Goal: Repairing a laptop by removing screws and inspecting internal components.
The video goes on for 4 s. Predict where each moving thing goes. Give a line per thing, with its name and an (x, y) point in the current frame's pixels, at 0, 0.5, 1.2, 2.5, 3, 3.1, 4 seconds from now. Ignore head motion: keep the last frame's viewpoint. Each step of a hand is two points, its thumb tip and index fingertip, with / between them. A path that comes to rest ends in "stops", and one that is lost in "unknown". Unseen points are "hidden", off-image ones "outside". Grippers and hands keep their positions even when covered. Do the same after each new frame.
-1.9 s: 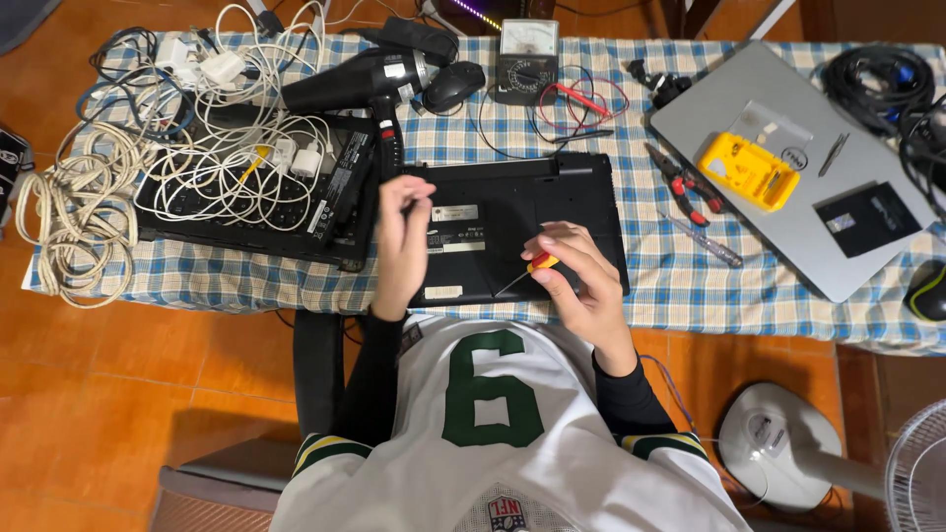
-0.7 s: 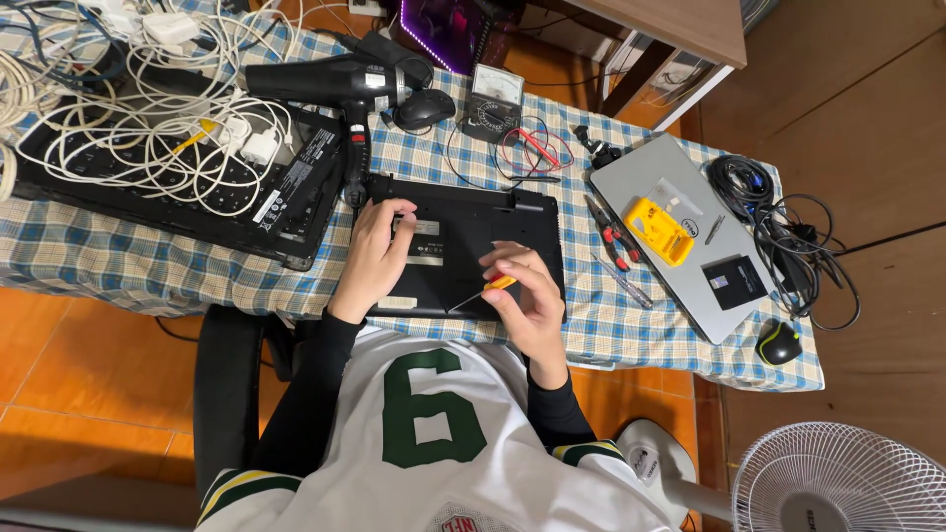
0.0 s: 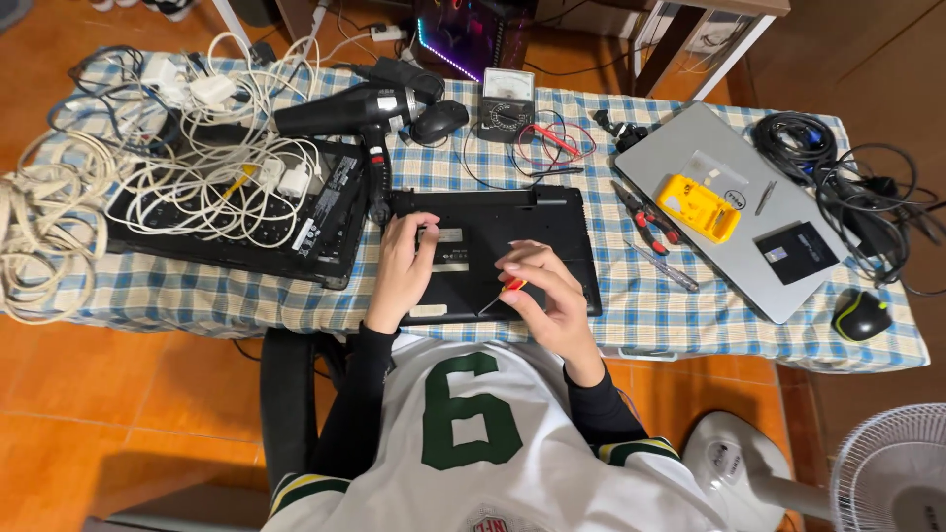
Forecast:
right hand: (499, 296)/(505, 268) (497, 314)/(506, 277) (504, 302)/(510, 273) (519, 299)/(522, 267) stops

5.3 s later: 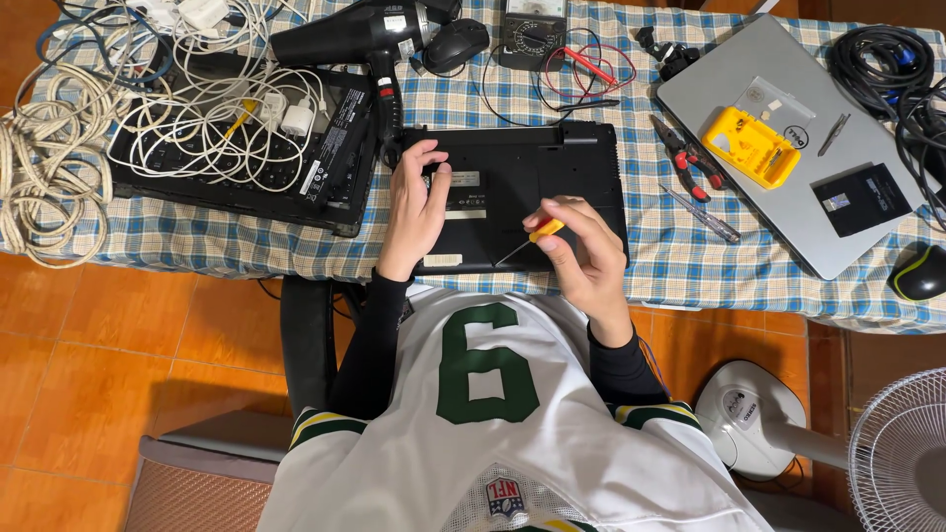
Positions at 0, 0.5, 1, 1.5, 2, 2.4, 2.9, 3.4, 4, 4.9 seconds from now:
right hand: (538, 241)/(543, 206) (527, 249)/(538, 213) (525, 251)/(537, 217) (534, 247)/(540, 208) (537, 246)/(540, 210) (533, 245)/(540, 213) (529, 249)/(540, 220) (523, 254)/(537, 224) (529, 257)/(540, 226) (536, 257)/(544, 225)

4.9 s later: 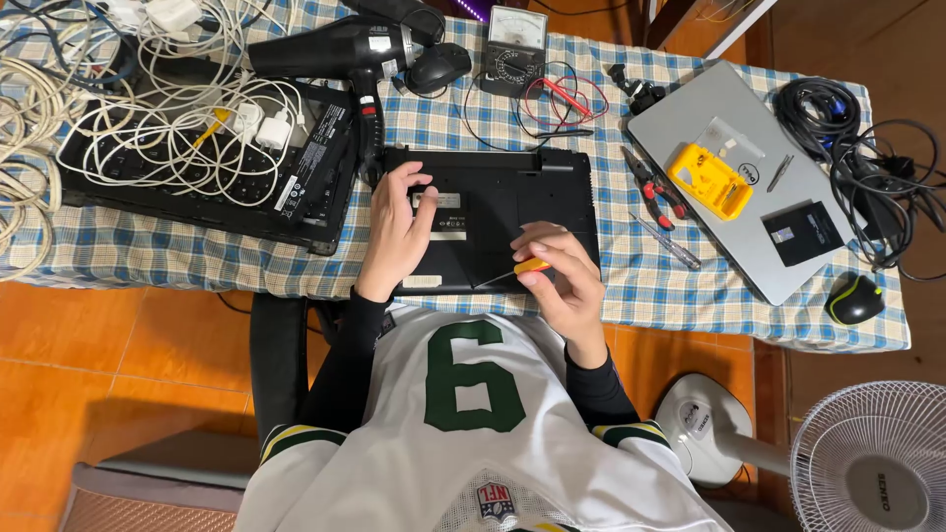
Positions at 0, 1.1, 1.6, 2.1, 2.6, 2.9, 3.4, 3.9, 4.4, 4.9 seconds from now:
left hand: (432, 192)/(417, 170) (440, 194)/(432, 174) (441, 191)/(438, 180) stops

